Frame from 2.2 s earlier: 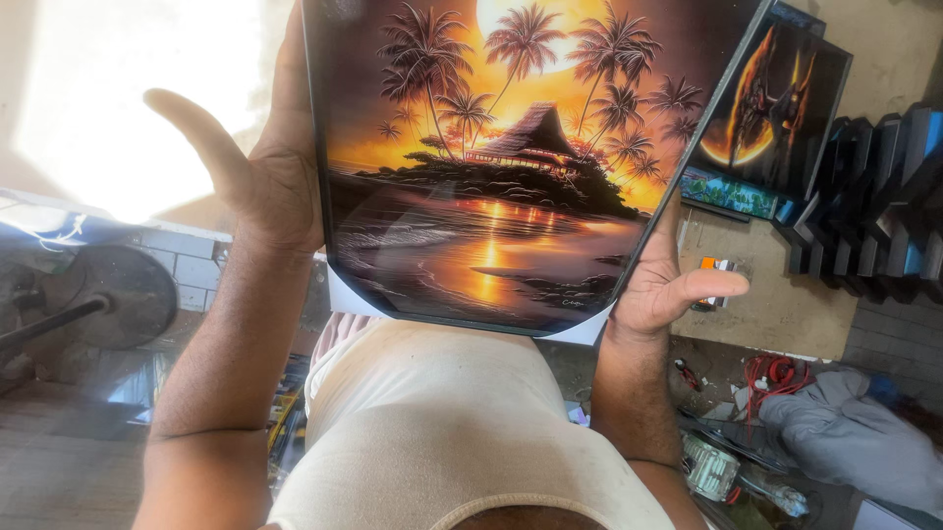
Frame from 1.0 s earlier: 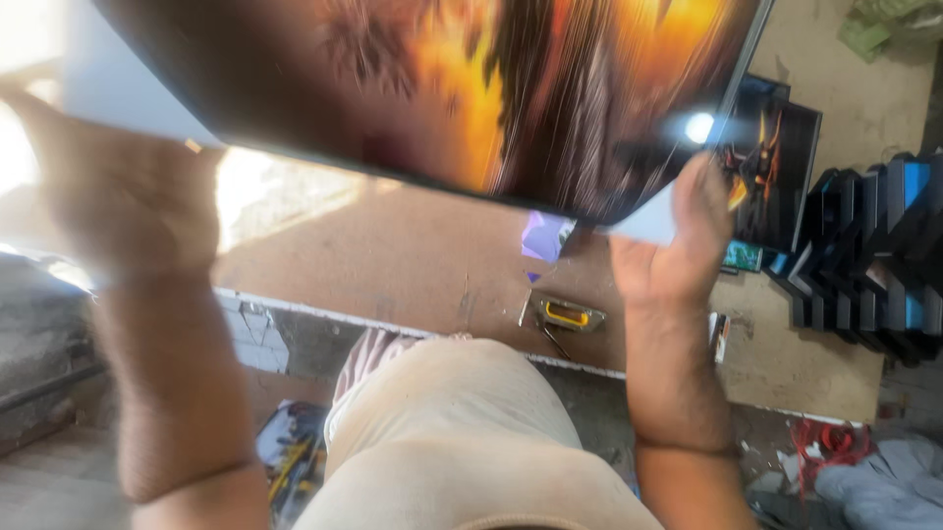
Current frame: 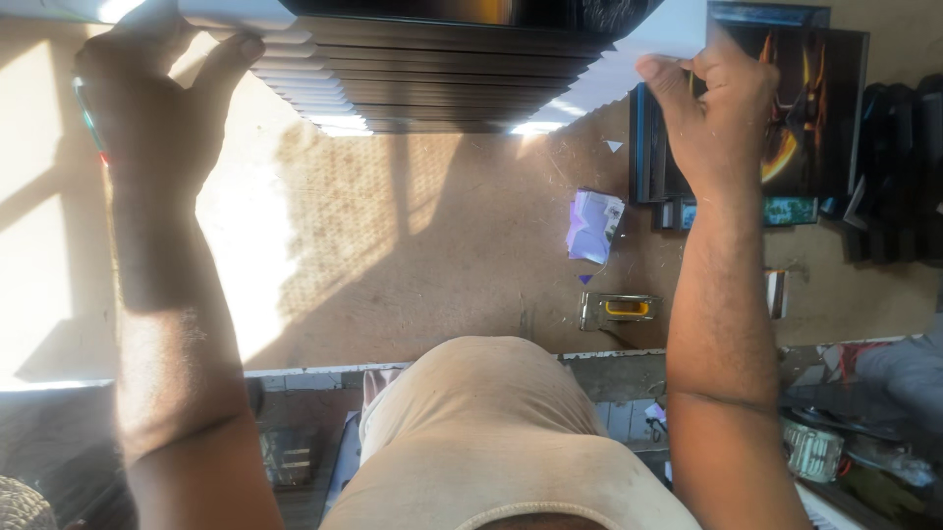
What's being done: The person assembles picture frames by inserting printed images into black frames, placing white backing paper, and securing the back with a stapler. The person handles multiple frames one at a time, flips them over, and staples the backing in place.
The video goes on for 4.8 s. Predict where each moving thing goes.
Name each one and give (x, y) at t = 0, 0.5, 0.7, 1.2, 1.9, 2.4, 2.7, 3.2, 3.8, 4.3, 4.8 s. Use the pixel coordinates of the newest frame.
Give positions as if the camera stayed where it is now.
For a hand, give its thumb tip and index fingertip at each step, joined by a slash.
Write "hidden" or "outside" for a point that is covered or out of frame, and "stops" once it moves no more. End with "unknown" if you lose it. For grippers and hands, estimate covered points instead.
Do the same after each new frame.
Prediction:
framed dark picture with fiery ring: (788, 115) (788, 115) (788, 115) (757, 151) (692, 221) (463, 317) (439, 343) (407, 423) (409, 392) (524, 383) (440, 310)
white paper corner protector: hidden hidden hidden hidden hidden hidden (551, 229) (580, 223) (509, 329) (517, 375) (368, 317)
left hand: (242, 59)/(232, 22) (295, 144)/(235, 74) (372, 272)/(354, 251) (499, 279)/(490, 257) (524, 223)/(486, 172) (329, 382)/(308, 355) (322, 348)/(310, 316) (478, 349)/(459, 299) (487, 352)/(449, 326) (509, 400)/(480, 375) (383, 336)/(357, 320)
right hand: (652, 75)/(661, 52) (613, 151)/(667, 116) (682, 202)/(701, 206) (615, 202)/(633, 197) (752, 325)/(745, 315) (542, 259)/(552, 241) (543, 265)/(553, 244) (629, 256)/(627, 250) (531, 335)/(545, 308) (522, 365)/(514, 354) (540, 269)/(550, 273)

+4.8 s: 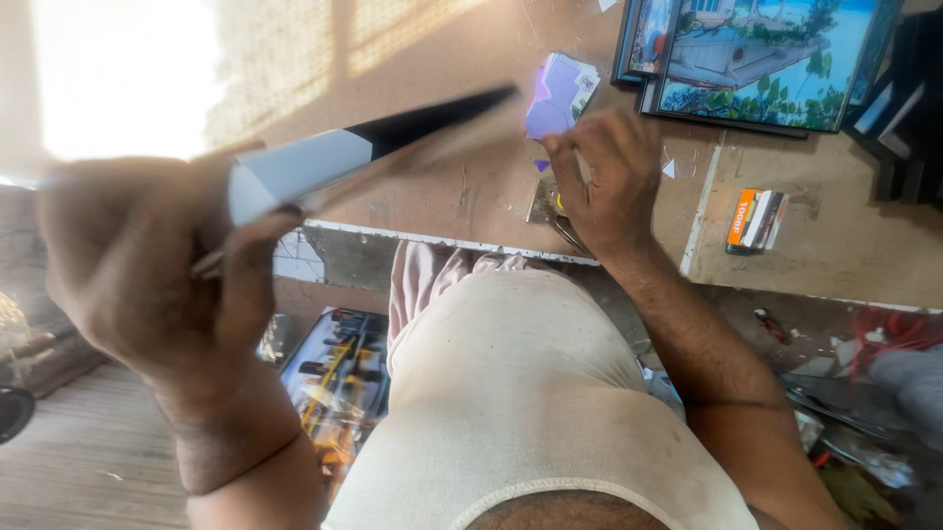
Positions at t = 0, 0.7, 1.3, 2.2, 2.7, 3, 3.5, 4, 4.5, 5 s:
framed dark picture with fiery ring: (354, 155) (356, 166) (373, 176) (349, 196) (377, 260) (399, 215) (298, 258) (307, 286) (364, 236) (329, 185)
metal staple gun with yellow trim: (551, 206) (554, 221) (514, 217) (525, 240) (525, 240) (525, 240) (525, 240) (534, 229) (542, 220) (548, 213)
white paper corner protector: (287, 174) (482, 194) (489, 198) (521, 188) (531, 238) (535, 233) hidden hidden hidden hidden
white paper corner protector: hidden hidden hidden hidden (579, 105) (635, 113) (508, 217) (512, 276) (545, 288) (478, 178)
left hand: (308, 205)/(272, 177) (491, 220)/(484, 205) (503, 220)/(487, 213) (354, 311)/(335, 309) (381, 269)/(335, 232) (451, 230)/(402, 169) (479, 246)/(423, 202) (490, 301)/(448, 284) (537, 317)/(537, 254) (488, 200)/(473, 182)
right hand: (548, 146)/(560, 153) (548, 229)/(570, 221) (506, 228)/(534, 217) (559, 127)/(570, 113) (588, 109)/(590, 106) (676, 168)/(681, 135) (559, 223)/(590, 186) (528, 301)/(557, 244) (531, 231)/(528, 256) (539, 243)/(547, 201)

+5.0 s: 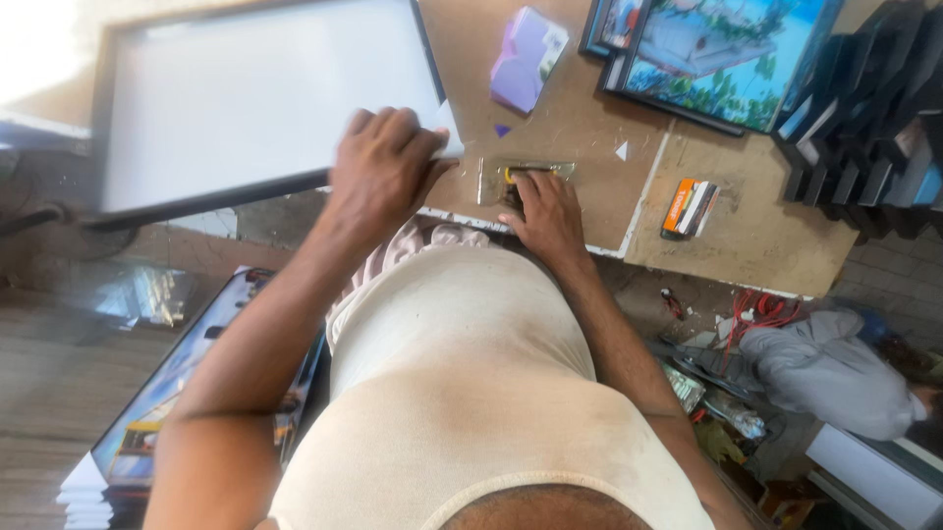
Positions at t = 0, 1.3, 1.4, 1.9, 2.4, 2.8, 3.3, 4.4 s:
framed dark picture with fiery ring: (265, 110) (297, 96) (300, 104) (322, 105) (300, 80) (292, 185) (381, 98) (315, 100)
metal staple gun with yellow trim: (523, 183) (465, 161) (466, 169) (445, 201) (544, 216) (544, 216) (544, 216) hidden
white paper corner protector: (446, 132) (455, 146) (458, 154) (462, 158) (487, 134) (561, 143) hidden hidden
white paper corner protector: hidden hidden hidden hidden hidden (584, 75) (713, 104) (507, 213)
left hand: (455, 159)/(440, 136) (463, 173)/(453, 159) (463, 174)/(453, 160) (426, 196)/(411, 161) (207, 197)/(208, 204) (305, 195)/(285, 152) (472, 123)/(459, 18) (489, 261)/(466, 179)
right hand: (498, 213)/(513, 170) (469, 182)/(497, 182) (467, 183)/(494, 182) (487, 192)/(514, 193) (530, 122)/(557, 93) (587, 89)/(590, 80) (713, 207)/(751, 139) (543, 144)/(512, 184)

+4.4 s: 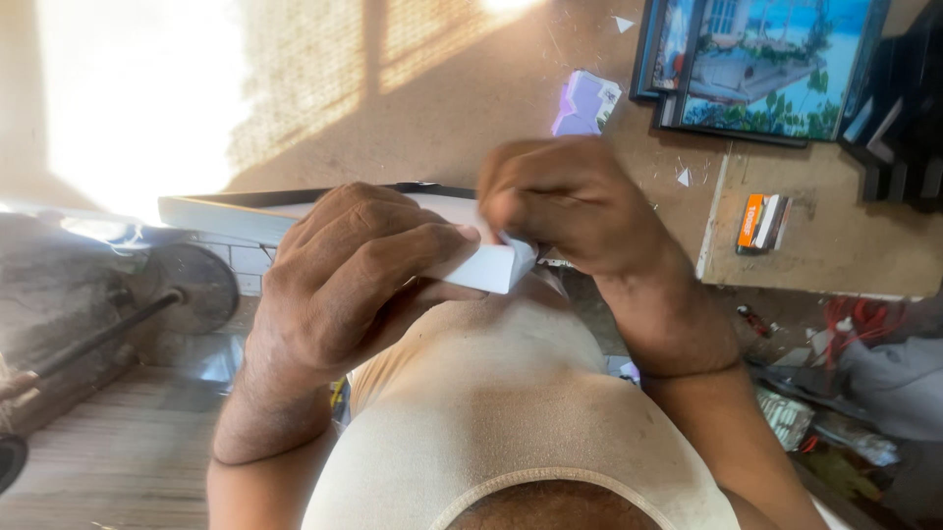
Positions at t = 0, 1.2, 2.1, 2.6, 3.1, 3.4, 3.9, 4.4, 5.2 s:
framed dark picture with fiery ring: (339, 211) (351, 161) (360, 167) (363, 164) (362, 162) (344, 150) (386, 250) (429, 225) (396, 224)
metal staple gun with yellow trim: hidden (540, 231) (491, 234) (495, 235) (515, 238) (575, 221) (614, 226) (614, 226) hidden
white paper corner protector: hidden hidden hidden hidden hidden hidden hidden (180, 229) (196, 220)
white paper corner protector: (489, 265) (470, 210) (472, 216) (475, 216) (472, 217) (467, 215) (592, 226) (612, 232) hidden
white paper corner protector: hidden hidden hidden hidden hidden hidden (604, 117) (703, 81) (489, 211)
left hand: (479, 304)/(451, 245) (476, 233)/(469, 221) (478, 240)/(466, 229) (481, 239)/(469, 231) (463, 246)/(459, 217) (331, 280)/(329, 277) (331, 336)/(295, 304) (480, 264)/(452, 187) (500, 246)/(487, 233)
right hand: (505, 211)/(497, 240) (534, 242)/(561, 239) (487, 249)/(513, 243) (491, 245)/(513, 242) (511, 238)/(530, 239) (550, 234)/(583, 226) (596, 138)/(604, 128) (764, 163)/(762, 140) (573, 250)/(602, 220)

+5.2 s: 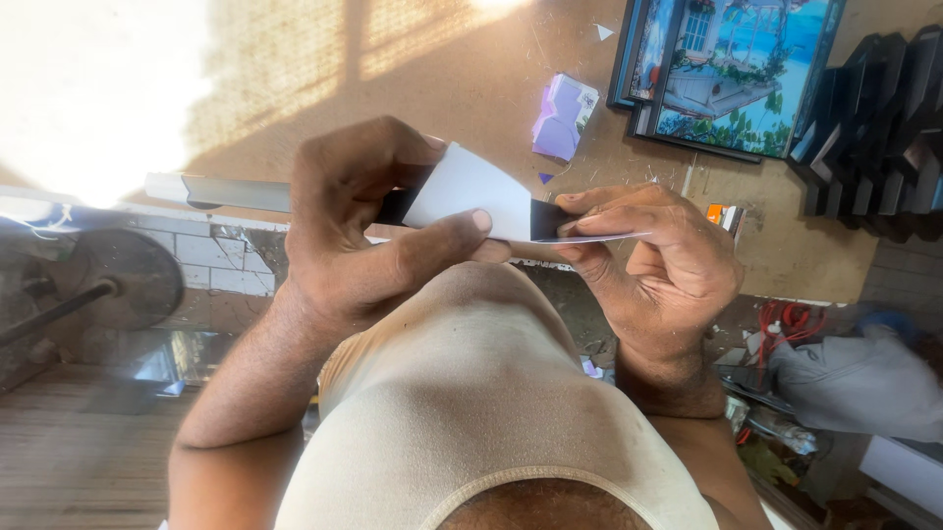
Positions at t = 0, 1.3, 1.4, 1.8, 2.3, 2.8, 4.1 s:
framed dark picture with fiery ring: (383, 206) (312, 131) (300, 129) (309, 130) (314, 131) (329, 126) (392, 92)
metal staple gun with yellow trim: hidden (556, 216) (534, 217) (498, 216) (479, 213) (554, 217) (608, 131)
white paper corner protector: (165, 187) (209, 242) (218, 249) (246, 243) (248, 245) (255, 240) (354, 196)
white paper corner protector: hidden (247, 39) (202, 49) (191, 54) (195, 56) (209, 48) (543, 8)
white paper corner protector: hidden (414, 25) (389, 24) (409, 32) (410, 30) (417, 22) outside
white paper corner protector: (479, 199) (430, 200) (427, 195) (451, 197) (449, 202) (454, 194) hidden
left hand: (489, 235)/(478, 220) (452, 210)/(447, 199) (450, 203)/(445, 195) (457, 211)/(444, 198) (462, 207)/(445, 198) (416, 232)/(411, 199) (586, 119)/(567, 108)
right hand: (560, 244)/(591, 215) (525, 243)/(549, 216) (526, 247)/(543, 228) (483, 227)/(509, 228) (467, 219)/(495, 226) (533, 227)/(546, 223) (681, 208)/(670, 213)

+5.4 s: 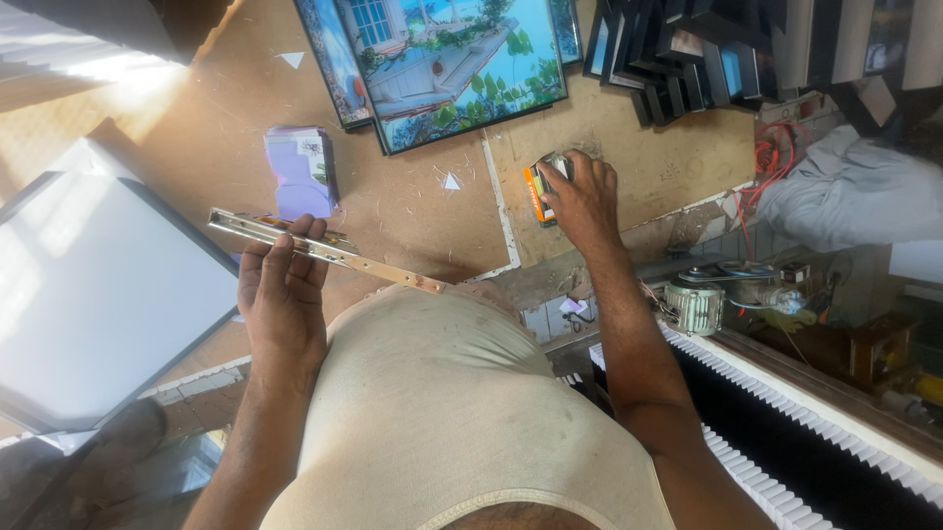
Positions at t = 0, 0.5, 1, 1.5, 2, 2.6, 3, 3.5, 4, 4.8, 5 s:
framed dark picture with fiery ring: (91, 294) (91, 294) (91, 294) (91, 294) (91, 294) (22, 350) (63, 326) (76, 325) (73, 329) (74, 311) (32, 334)
metal staple gun with yellow trim: (302, 244) (290, 254) (145, 372) outside outside (292, 286) (307, 280) (309, 279) (263, 307) (277, 289) (243, 305)
white paper corner protector: (66, 440) (66, 440) (66, 440) (66, 440) (66, 440) outside (40, 466) (57, 463) (54, 464) (54, 446) outside
white paper corner protector: (85, 156) (85, 156) hidden hidden hidden hidden hidden hidden hidden (41, 191) outside
white paper corner protector: hidden (297, 264) (297, 264) (297, 264) (312, 255) (330, 243) (342, 233) (343, 249) (345, 244) (344, 230) (330, 244)
strip of staples: hidden (574, 194) (98, 375) hidden hidden hidden hidden hidden hidden hidden hidden
left hand: (279, 243)/(276, 230) (236, 276)/(267, 232) (123, 417)/(146, 329) outside outside (199, 353)/(165, 325) (238, 311)/(200, 265) (239, 317)/(232, 287) (235, 318)/(232, 298) (203, 338)/(188, 323) (145, 366)/(140, 365)
right hand: (542, 203)/(540, 165) (567, 197)/(573, 183) (95, 359)/(68, 337) outside outside (286, 309)/(313, 297) (299, 297)/(327, 284) (290, 297)/(328, 285) (257, 325)/(287, 306) (261, 310)/(294, 292) (221, 316)/(243, 284)

